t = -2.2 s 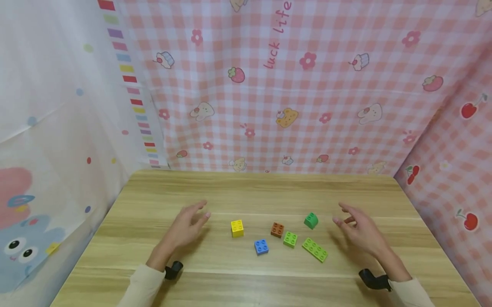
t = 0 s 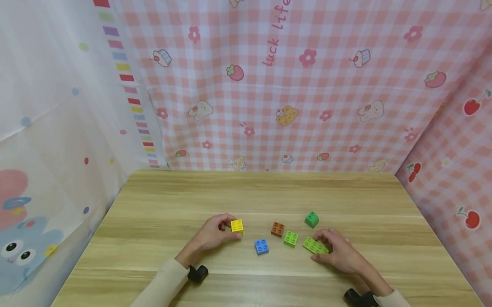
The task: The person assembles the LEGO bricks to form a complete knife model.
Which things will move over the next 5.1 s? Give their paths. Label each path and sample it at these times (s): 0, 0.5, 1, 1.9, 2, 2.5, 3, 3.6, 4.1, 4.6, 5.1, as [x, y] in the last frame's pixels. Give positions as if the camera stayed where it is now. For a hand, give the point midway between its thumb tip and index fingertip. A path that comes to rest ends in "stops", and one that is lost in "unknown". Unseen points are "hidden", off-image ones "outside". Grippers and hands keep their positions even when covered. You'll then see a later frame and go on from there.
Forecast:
long lime green brick: [316, 247] [317, 245] [316, 238] [295, 218] [289, 219] [270, 218] [256, 218] [242, 220] [238, 224] stops
right hand: [308, 244] [310, 242] [309, 236] [289, 216] [284, 216] [266, 215] [253, 216] [239, 218] [235, 222] stops

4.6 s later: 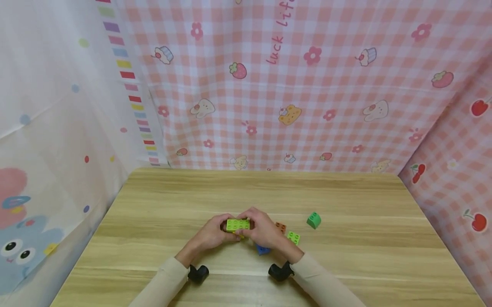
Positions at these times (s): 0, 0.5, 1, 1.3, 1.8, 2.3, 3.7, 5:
right hand: [235, 223] [236, 224] [236, 224] [236, 224] [236, 225] [237, 224] [253, 220] [288, 231]

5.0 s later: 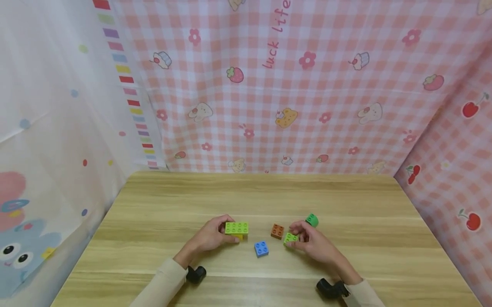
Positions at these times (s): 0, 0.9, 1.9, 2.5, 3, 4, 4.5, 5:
lime green square brick: [291, 240] [291, 239] [273, 216] [251, 212] [241, 218] [237, 224] stops
right hand: [285, 233] [285, 237] [269, 213] [248, 210] [238, 217] [234, 223] stops

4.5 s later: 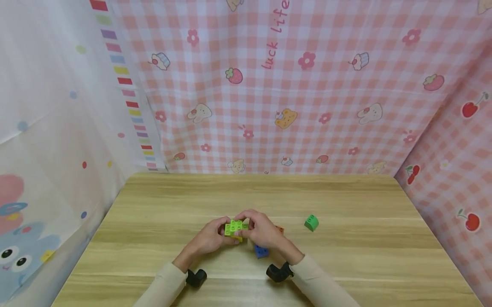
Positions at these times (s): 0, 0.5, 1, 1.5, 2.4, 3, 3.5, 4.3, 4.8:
right hand: [234, 224] [234, 225] [234, 225] [234, 225] [247, 225] [260, 241] [260, 245] stops

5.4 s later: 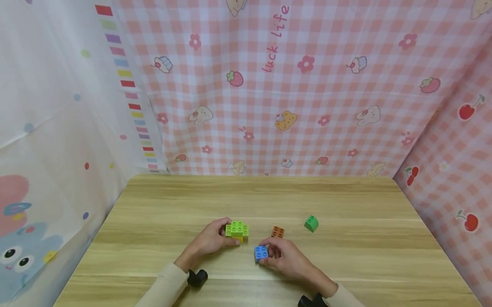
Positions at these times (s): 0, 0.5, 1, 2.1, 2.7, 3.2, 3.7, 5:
blue square brick: [261, 252] [259, 248] [260, 232] [241, 219] [237, 221] stops
right hand: [258, 250] [256, 245] [257, 229] [239, 217] [234, 220] stops

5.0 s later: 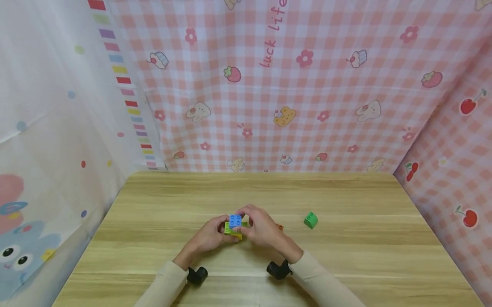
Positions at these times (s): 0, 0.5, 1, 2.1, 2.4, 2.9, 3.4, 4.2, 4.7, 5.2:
right hand: [234, 220] [234, 220] [234, 221] [235, 220] [245, 215] [264, 213] [272, 220] [274, 225] stops

